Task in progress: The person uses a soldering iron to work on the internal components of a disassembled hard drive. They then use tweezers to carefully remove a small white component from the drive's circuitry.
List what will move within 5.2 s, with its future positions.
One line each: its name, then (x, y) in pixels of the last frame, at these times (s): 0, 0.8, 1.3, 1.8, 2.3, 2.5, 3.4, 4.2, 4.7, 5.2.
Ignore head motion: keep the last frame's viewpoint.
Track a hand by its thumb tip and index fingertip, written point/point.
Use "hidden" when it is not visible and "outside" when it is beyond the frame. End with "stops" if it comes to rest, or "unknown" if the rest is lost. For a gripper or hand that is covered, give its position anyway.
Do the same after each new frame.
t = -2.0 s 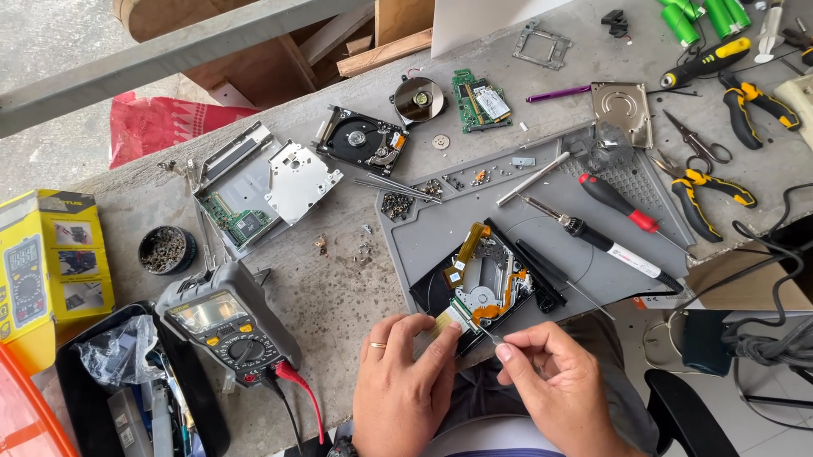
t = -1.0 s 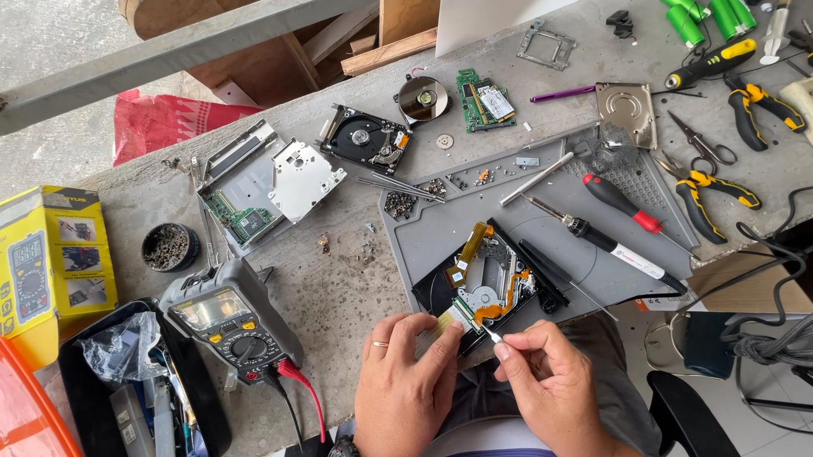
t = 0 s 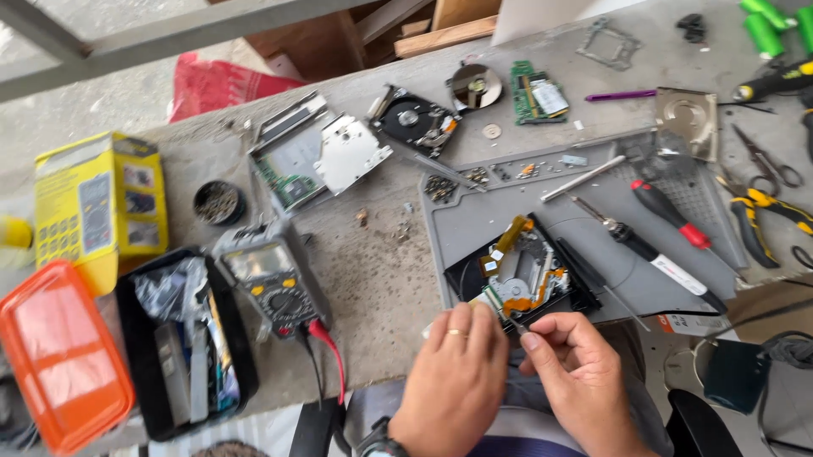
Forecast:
metal tweezers: (525, 334) (569, 339) (558, 367) (552, 358) (540, 352) (543, 353) (549, 361) (567, 356) (571, 353) (593, 349)
left hand: (498, 352)/(495, 316) (490, 350)/(493, 318) (480, 346)/(488, 315) (484, 346)/(494, 311) (484, 345)/(494, 315) (486, 346)/(495, 316) (489, 316)/(497, 317) (506, 319)/(503, 318) (516, 319)/(505, 326) (514, 325)/(510, 320)
right hand: (528, 338)/(533, 334) (593, 378)/(558, 306) (547, 364)/(538, 338) (530, 352)/(535, 346) (529, 344)/(526, 347) (527, 342)/(530, 346) (530, 341)/(537, 343) (546, 342)/(557, 343) (550, 338)/(562, 341) (572, 338)/(582, 338)

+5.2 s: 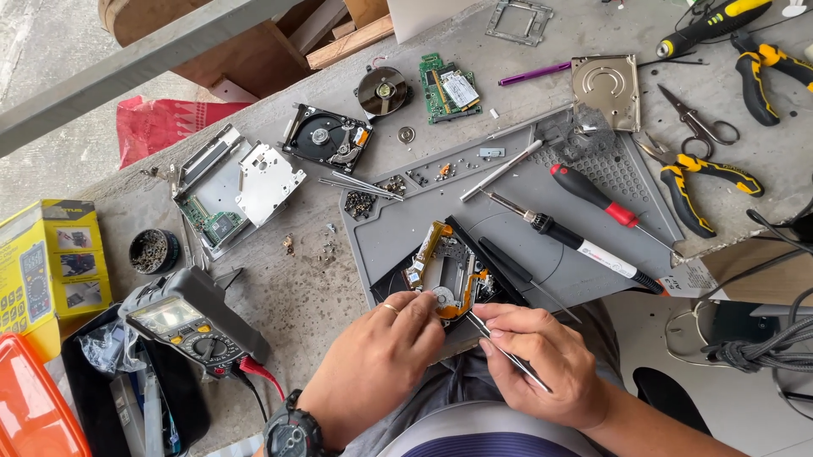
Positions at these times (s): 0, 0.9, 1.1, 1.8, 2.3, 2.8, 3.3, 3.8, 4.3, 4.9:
metal tweezers: (507, 352) (513, 355) (509, 352) (506, 351) (503, 351) (502, 351) (502, 351) (502, 351) (520, 334) (500, 320)
black drive mechanism with orange ribbon cable: (447, 275) (450, 276) (445, 273) (441, 274) (443, 275) (443, 276) (442, 276) (441, 277) (436, 277) (426, 273)
left hand: (433, 335)/(431, 329) (441, 305)/(430, 320) (432, 309)/(430, 318) (425, 311)/(425, 320) (424, 315)/(425, 321) (431, 311)/(430, 319) (427, 312)/(426, 319) (432, 315)/(426, 321) (426, 315)/(430, 309) (426, 313)/(424, 305)
right hand: (488, 342)/(494, 342) (488, 346)/(498, 342) (488, 346)/(497, 343) (484, 342)/(493, 340) (482, 341)/(488, 337) (482, 340)/(488, 337) (480, 340)/(485, 337) (479, 340)/(484, 337) (498, 320)/(508, 321) (485, 299)/(489, 306)

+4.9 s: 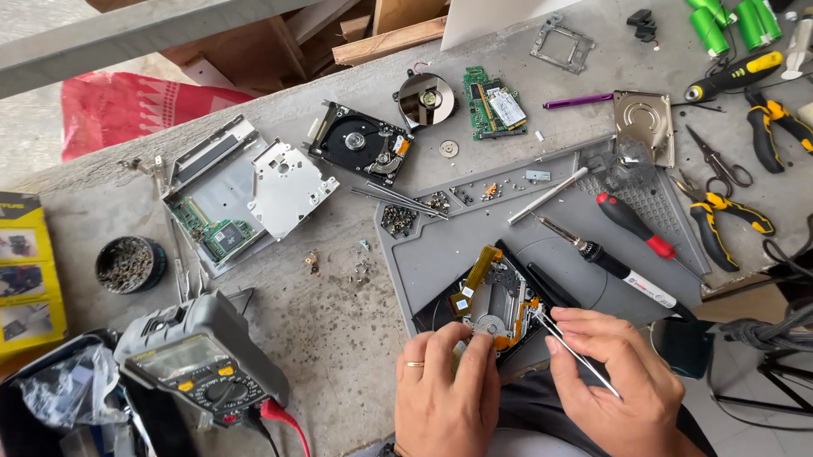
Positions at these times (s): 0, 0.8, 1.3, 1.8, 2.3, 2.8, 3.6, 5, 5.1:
metal tweezers: (578, 357) (599, 356) (593, 344) (616, 338) (607, 328) (608, 310) (634, 314) (606, 336) (607, 336)
left hand: (490, 347)/(486, 337) (491, 347)/(485, 337) (494, 346)/(491, 340) (495, 351)/(493, 342) (501, 367)/(484, 350) (529, 352)/(512, 337) (523, 314)/(519, 316) (518, 373)/(533, 364) (510, 377)/(526, 366)
right hand: (555, 333)/(566, 342) (571, 334)/(582, 348) (569, 335)/(579, 339) (587, 333)/(603, 331) (579, 328)/(594, 326) (579, 311)/(605, 313) (604, 318)/(625, 312) (586, 329)/(597, 331) (587, 328)/(599, 329)

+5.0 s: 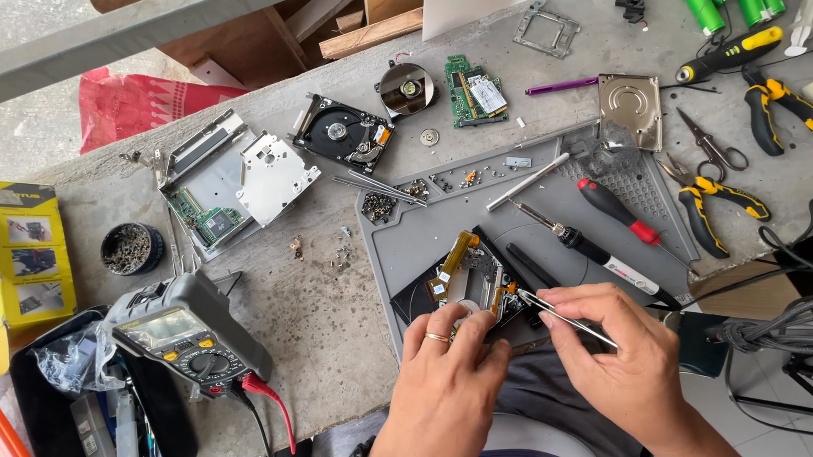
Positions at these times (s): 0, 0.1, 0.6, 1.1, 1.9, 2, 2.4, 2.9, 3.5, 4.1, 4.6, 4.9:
metal tweezers: (568, 319) (569, 319) (535, 326) (531, 326) (536, 330) (536, 331) (535, 338) (535, 341) (539, 347) (559, 359) (588, 341) (583, 326)
left hand: (483, 354)/(499, 346) (476, 359)/(493, 349) (463, 367)/(488, 358) (458, 371)/(489, 357) (457, 368)/(491, 356) (458, 371)/(492, 356) (458, 368)/(490, 357) (465, 354)/(487, 341) (481, 324)/(518, 299) (461, 320)/(503, 297) (488, 314)/(491, 302) (481, 320)/(490, 321)
right hand: (550, 312)/(559, 313) (551, 311)/(560, 312) (537, 337)/(540, 347) (536, 337)/(533, 342) (537, 341)/(540, 351) (537, 341)/(546, 357) (538, 348)/(541, 361) (551, 359)/(536, 356) (545, 352)/(542, 357) (548, 350)/(550, 353) (585, 350)/(572, 332) (558, 338)/(568, 322)

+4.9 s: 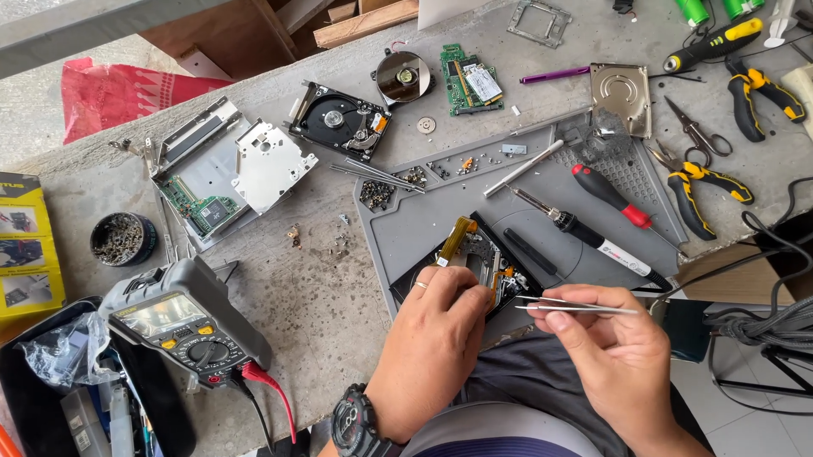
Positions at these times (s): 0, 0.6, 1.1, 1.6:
metal tweezers: (577, 306) (543, 341) stops
left hand: (478, 302)/(487, 302) (477, 301)/(487, 305) (477, 295)/(499, 294) (480, 299)/(507, 293)
right hand: (553, 318)/(562, 303) (531, 336)/(530, 336) (539, 333)/(530, 329) (536, 333)/(532, 330)

